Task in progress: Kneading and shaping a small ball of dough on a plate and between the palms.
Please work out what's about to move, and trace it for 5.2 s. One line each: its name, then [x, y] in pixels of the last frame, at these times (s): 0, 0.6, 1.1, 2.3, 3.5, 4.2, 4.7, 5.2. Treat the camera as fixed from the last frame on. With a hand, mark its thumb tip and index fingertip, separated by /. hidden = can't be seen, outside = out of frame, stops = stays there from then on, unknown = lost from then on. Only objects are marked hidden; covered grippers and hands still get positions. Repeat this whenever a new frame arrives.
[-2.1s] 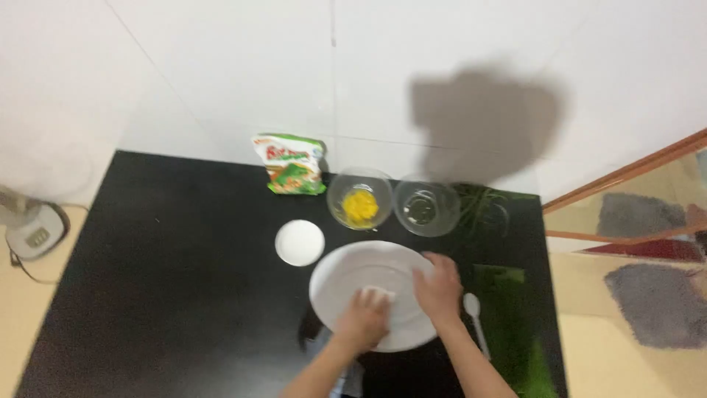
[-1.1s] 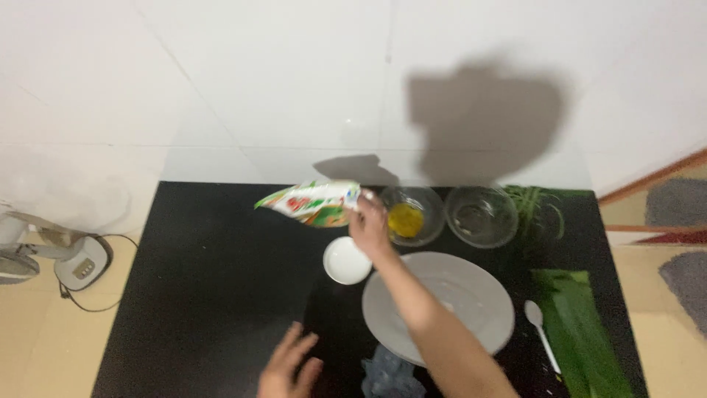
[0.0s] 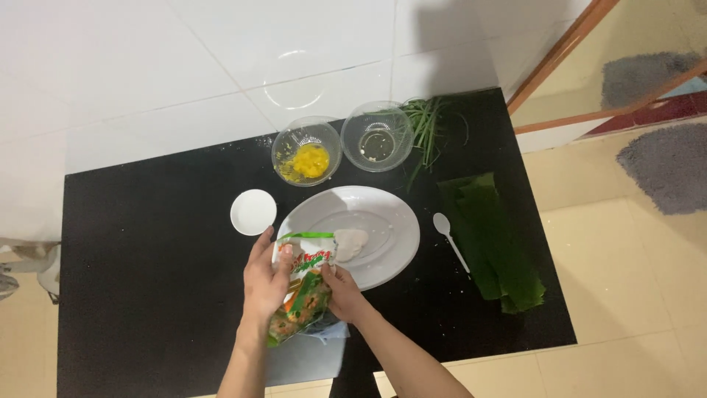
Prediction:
green and white flour bag: [302, 284] [301, 284] [248, 281] [210, 142] stops
small white dough ball: [350, 243] [350, 243] [350, 243] [350, 243] [355, 246] [357, 244] [360, 238] [365, 250]
left hand: [289, 245]/[292, 239] [282, 251]/[297, 256] [190, 275]/[209, 252] [141, 290]/[177, 271] [355, 266]/[340, 237] [364, 277]/[364, 250] [368, 250]/[360, 219] [370, 258]/[372, 241]
right hand: [314, 244]/[314, 271] [323, 264]/[309, 269] [280, 268]/[292, 280] [223, 171]/[236, 188] [378, 295]/[381, 294] [377, 282]/[376, 284] [380, 286]/[378, 289] [379, 289]/[383, 297]

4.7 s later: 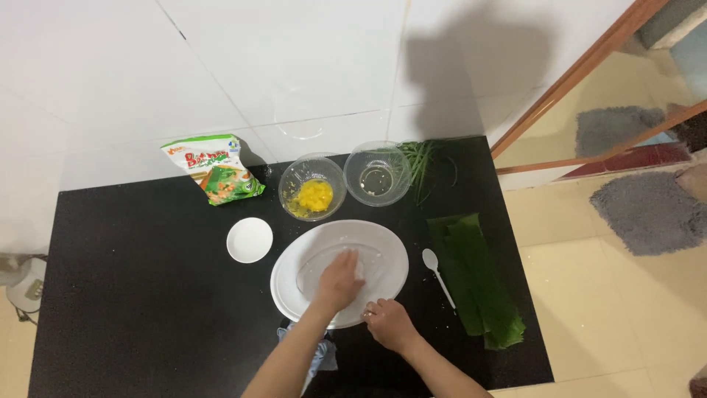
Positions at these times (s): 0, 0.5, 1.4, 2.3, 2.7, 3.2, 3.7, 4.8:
small white dough ball: [353, 269] [358, 281] [347, 289] [360, 291] [347, 288] [348, 288] [359, 290] [367, 281]
white oval plate: [339, 273] [339, 277] [349, 274] [348, 274] [347, 275] [351, 275] [355, 276] [359, 275]
left hand: [361, 281]/[355, 250] [363, 289]/[365, 273] [346, 307]/[354, 287] [366, 295]/[363, 296] [339, 301]/[352, 285] [334, 297]/[339, 277] [352, 305]/[350, 291] [375, 319]/[383, 286]
right hand: [371, 318]/[369, 321] [370, 321]/[373, 329] [371, 321]/[374, 324] [374, 321]/[378, 325] [374, 323]/[377, 329] [373, 323]/[375, 325] [372, 329]/[374, 329] [374, 327]/[378, 335]

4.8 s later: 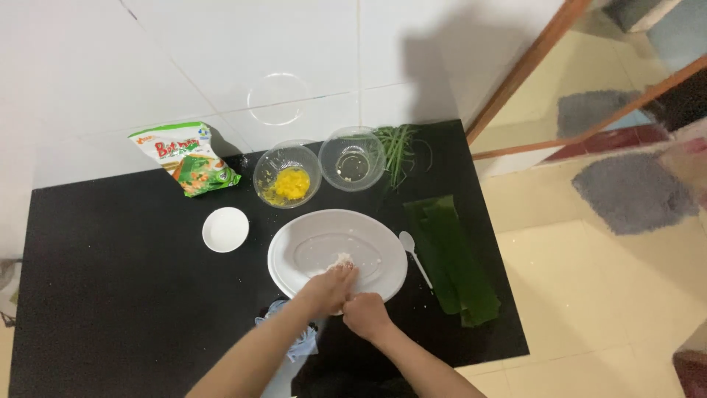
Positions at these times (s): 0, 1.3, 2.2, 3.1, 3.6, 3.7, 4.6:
small white dough ball: [341, 264] [335, 274] [351, 271] [354, 274] [355, 271] [356, 273] [368, 273]
left hand: [350, 300]/[357, 268] [340, 298]/[348, 272] [350, 298]/[361, 275] [352, 300]/[357, 265] [351, 283]/[353, 255] [353, 285]/[355, 259] [365, 289]/[373, 260]
right hand: [352, 310]/[356, 318] [358, 309]/[359, 318] [354, 308]/[359, 315] [359, 311]/[358, 317] [364, 311]/[363, 318] stops

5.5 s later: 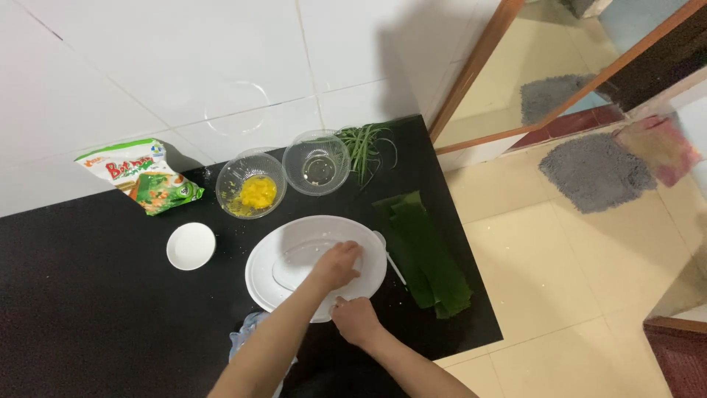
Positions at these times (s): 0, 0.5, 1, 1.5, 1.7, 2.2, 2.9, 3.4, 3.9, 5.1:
small white dough ball: [352, 263] [345, 270] [334, 274] [341, 269] [326, 258] [318, 274] [323, 275] [326, 278] [320, 285] [323, 296]
white oval plate: [316, 269] [318, 266] [322, 262] [320, 261] [311, 259] [309, 261] [309, 265] [306, 267] [301, 272] [301, 279]
left hand: [357, 272]/[360, 248] [342, 270]/[350, 269] [334, 279]/[314, 266] [340, 250]/[323, 236] [346, 249]/[328, 236] [354, 275]/[357, 268] [320, 310]/[332, 279] [323, 294]/[309, 265] [351, 306]/[337, 285] [342, 337]/[331, 297]
right hand: [349, 319]/[345, 322] [349, 315]/[345, 320] [350, 313]/[346, 318] [373, 253]/[389, 238] [375, 249]/[375, 242] [374, 246]/[374, 238] [374, 247]/[370, 245] [373, 256]/[372, 251] [368, 263]/[369, 255] [369, 264]/[369, 258]

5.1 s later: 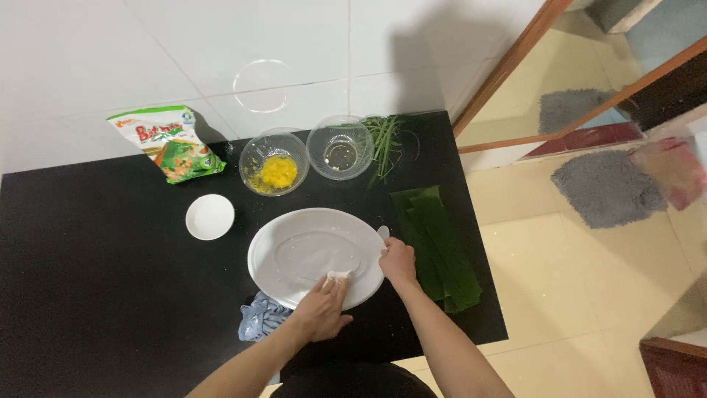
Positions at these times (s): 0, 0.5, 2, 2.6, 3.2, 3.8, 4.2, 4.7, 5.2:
small white dough ball: [339, 277] [349, 278] [336, 295] [312, 261] [313, 256] [317, 261] [318, 260] [324, 268] [322, 269]
left hand: [356, 318]/[347, 279] [341, 290]/[351, 275] [333, 309]/[328, 284] [307, 268]/[308, 250] [345, 295]/[324, 256] [322, 265]/[311, 255] [359, 298]/[328, 263] [328, 257]/[324, 239] [339, 271]/[326, 259]

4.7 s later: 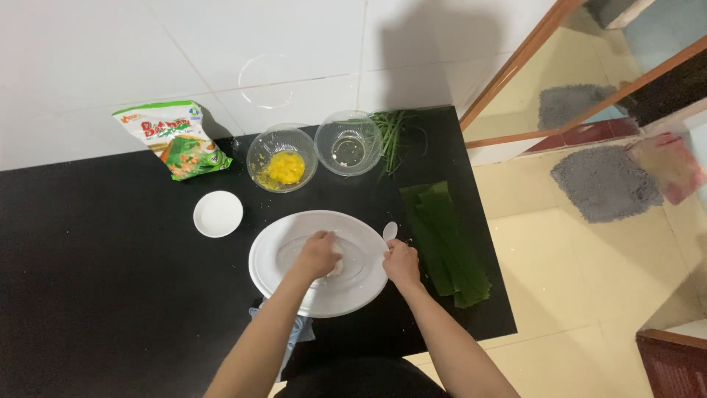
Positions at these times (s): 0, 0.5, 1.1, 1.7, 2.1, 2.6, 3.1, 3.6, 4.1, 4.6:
small white dough ball: [334, 265] [333, 267] [332, 268] [336, 273] [322, 253] [328, 252] [321, 268] [316, 259] [320, 254] [328, 258]
left hand: [338, 254]/[333, 236] [351, 269]/[337, 256] [358, 299]/[342, 272] [340, 282]/[336, 269] [348, 280]/[330, 251] [331, 250]/[325, 242] [319, 277]/[327, 261] [316, 272]/[308, 270] [332, 265]/[312, 248] [337, 281]/[333, 260]

